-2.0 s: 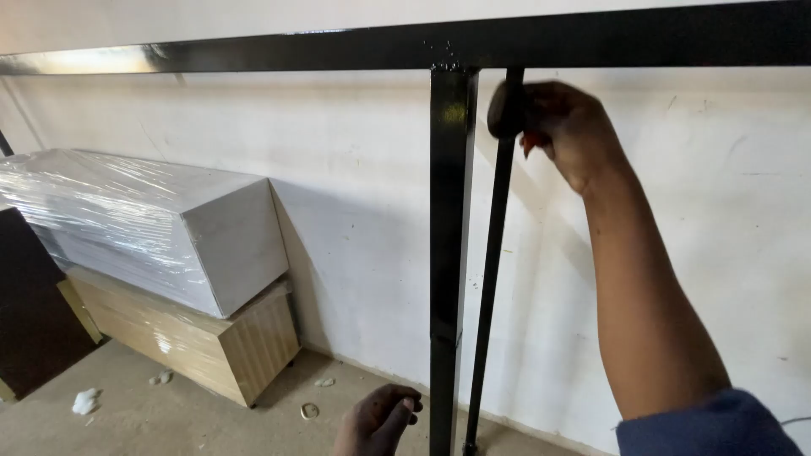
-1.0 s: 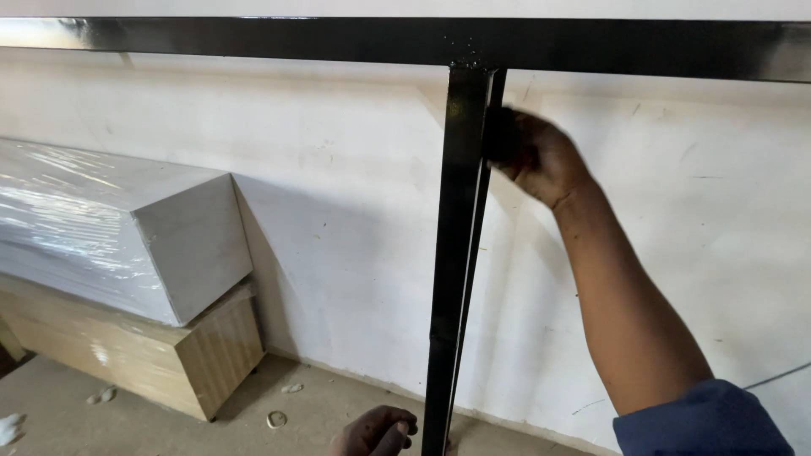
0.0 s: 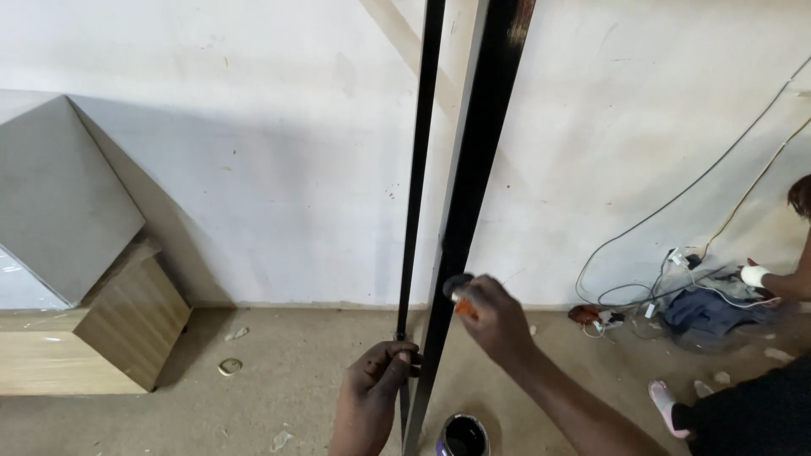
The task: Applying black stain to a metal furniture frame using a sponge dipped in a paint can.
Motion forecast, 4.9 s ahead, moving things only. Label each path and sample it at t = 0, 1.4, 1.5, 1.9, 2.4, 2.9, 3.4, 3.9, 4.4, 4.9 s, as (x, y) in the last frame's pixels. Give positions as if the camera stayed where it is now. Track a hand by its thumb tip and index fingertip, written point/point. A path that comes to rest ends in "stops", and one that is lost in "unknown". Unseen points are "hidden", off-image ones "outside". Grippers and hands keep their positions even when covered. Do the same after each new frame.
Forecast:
orange sponge soaked in black stain: (461, 295) (504, 206) (484, 206) (449, 314) (465, 353) (481, 257) (485, 205) (454, 325) (462, 289) (504, 294)
left hand: (403, 353)/(416, 350) (409, 373)/(423, 373) (413, 375)/(428, 377) (413, 374)/(428, 375) (431, 360)/(443, 359) (457, 339)/(467, 335) (461, 354)/(468, 347) (483, 353)/(488, 348) (487, 387)/(495, 380) (495, 449)/(500, 436)
right hand: (463, 305)/(456, 290) (490, 213)/(518, 192) (477, 214)/(491, 202) (442, 322)/(451, 309) (472, 352)/(474, 357) (490, 250)/(486, 250) (491, 207)/(473, 198) (458, 329)/(444, 331) (459, 288)/(449, 286) (508, 281)/(505, 283)

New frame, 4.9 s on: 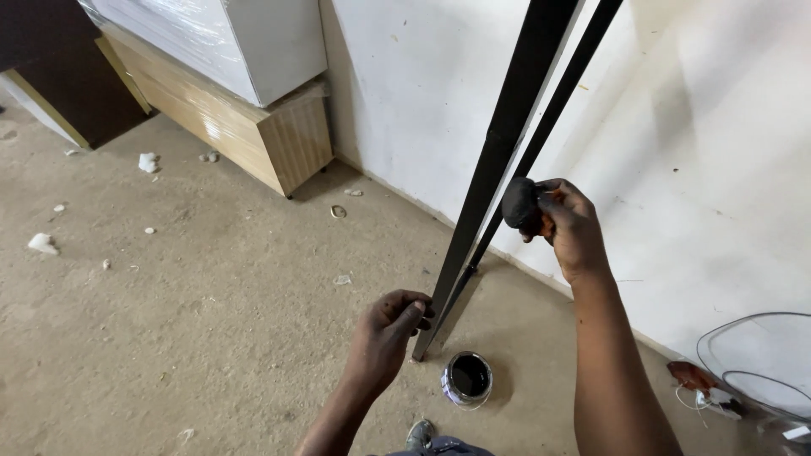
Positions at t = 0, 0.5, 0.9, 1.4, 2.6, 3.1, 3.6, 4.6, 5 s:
orange sponge soaked in black stain: (526, 209) (512, 121) (460, 227) (437, 358) (459, 414) (460, 418) (459, 388) (464, 371) (469, 372)
left hand: (418, 305)/(432, 305) (377, 371)/(391, 367) (366, 374)/(380, 374) (343, 405)/(352, 399) (419, 404)/(426, 406) (422, 397)/(428, 403) (419, 385)/(424, 389) (466, 392)/(471, 391) (455, 396)/(459, 395)
right hand: (538, 198)/(535, 199) (516, 128)/(524, 102) (456, 234)/(465, 219) (441, 351)/(446, 359) (449, 410)/(457, 398) (456, 410)/(462, 407) (457, 380)/(459, 382) (462, 372)/(465, 376) (465, 366)/(468, 367)

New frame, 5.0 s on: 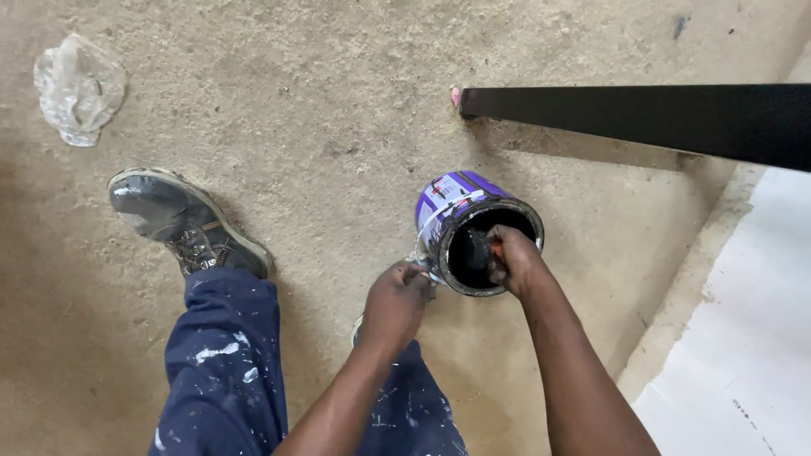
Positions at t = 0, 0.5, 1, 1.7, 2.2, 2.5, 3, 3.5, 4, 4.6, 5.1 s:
orange sponge soaked in black stain: (479, 250) (465, 259) (472, 271) (444, 238) (381, 223) (324, 221) (138, 87) outside outside outside (294, 67)
purple paint can: (479, 234) (481, 235) (479, 237) (452, 238) (373, 218) (249, 146) outside outside outside outside outside
left hand: (427, 280)/(431, 276) (426, 262)/(416, 231) (433, 270)/(435, 262) (399, 316)/(425, 296) (311, 328)/(328, 312) (153, 288)/(225, 232) outside outside outside outside (56, 75)/(102, 54)
right hand: (488, 238)/(489, 244) (473, 245)/(472, 256) (470, 255)/(474, 263) (441, 239)/(446, 238) (387, 213)/(389, 231) (335, 161)/(337, 179) (148, 5)/(171, 54) outside outside outside (296, 15)/(309, 35)

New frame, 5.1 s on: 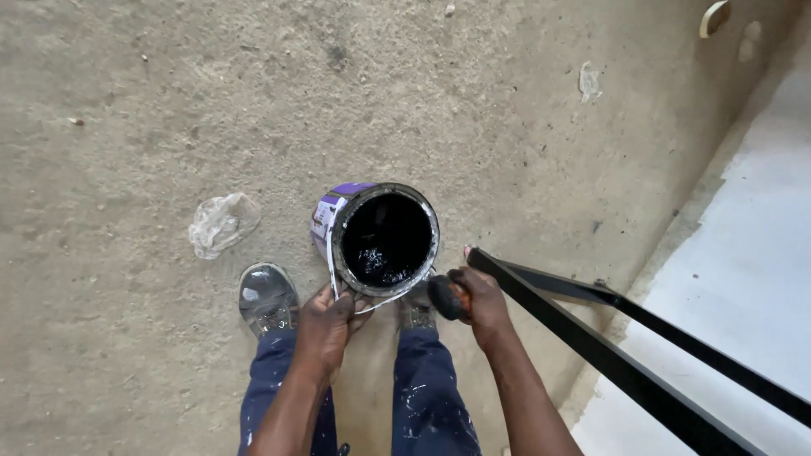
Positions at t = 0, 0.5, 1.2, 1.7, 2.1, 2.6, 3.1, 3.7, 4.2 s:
orange sponge soaked in black stain: (450, 296) (460, 285) (463, 294) (457, 267) (462, 250) hidden hidden (502, 253) (522, 280)
purple paint can: (378, 237) (400, 218) stops
left hand: (356, 299)/(358, 276) (403, 280)/(392, 260) (446, 346)/(447, 340) (451, 341)/(452, 328) (469, 343)/(471, 326) (472, 344)/(474, 328) (476, 342)/(478, 328) (482, 340)/(485, 324) (493, 333)/(497, 318)
right hand: (454, 272)/(460, 284) (459, 274)/(477, 244) (462, 280)/(467, 248) (451, 260)/(464, 271) (464, 248)/(467, 249) (449, 254)/(453, 263) (483, 232)/(481, 245) (500, 252)/(499, 259) (526, 282)/(522, 283)

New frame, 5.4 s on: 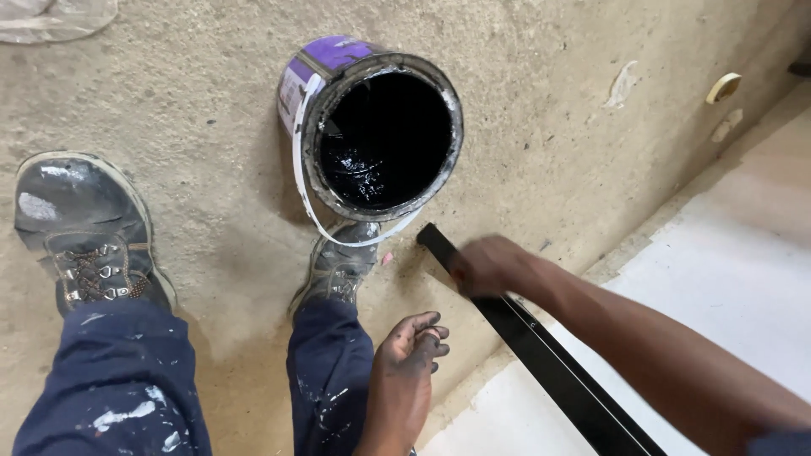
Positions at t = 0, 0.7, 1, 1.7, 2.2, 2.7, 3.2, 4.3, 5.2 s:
orange sponge soaked in black stain: (459, 272) (396, 151) (370, 115) (376, 139) (374, 180) (379, 168) (364, 197) (357, 187) (350, 271)
left hand: (432, 333)/(440, 316) (375, 358)/(386, 349) (372, 336)/(383, 319) (371, 320)/(381, 305) (371, 319)/(379, 305) (364, 323)/(375, 309) (363, 326)/(376, 311) (361, 335)/(376, 320) (260, 308)/(284, 287)
right hand: (464, 280)/(466, 284) (392, 159)/(386, 133) (366, 119)/(377, 108) (376, 131)/(393, 141) (378, 163)/(385, 165) (397, 162)/(399, 163) (382, 185)/(374, 178) (374, 184)/(372, 168) (367, 260)/(364, 255)

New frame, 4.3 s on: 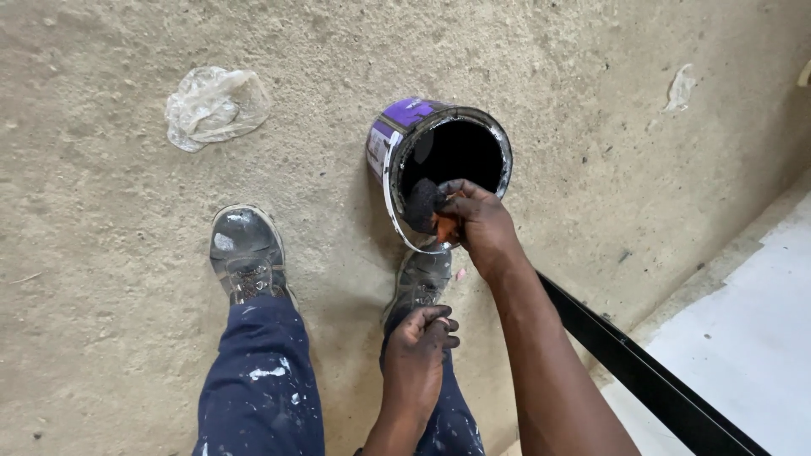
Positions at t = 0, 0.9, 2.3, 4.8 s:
orange sponge soaked in black stain: (431, 212) (431, 279) hidden hidden
left hand: (442, 321)/(453, 312) (374, 296)/(386, 284) unknown
right hand: (443, 209)/(441, 197) (443, 270)/(440, 266) unknown

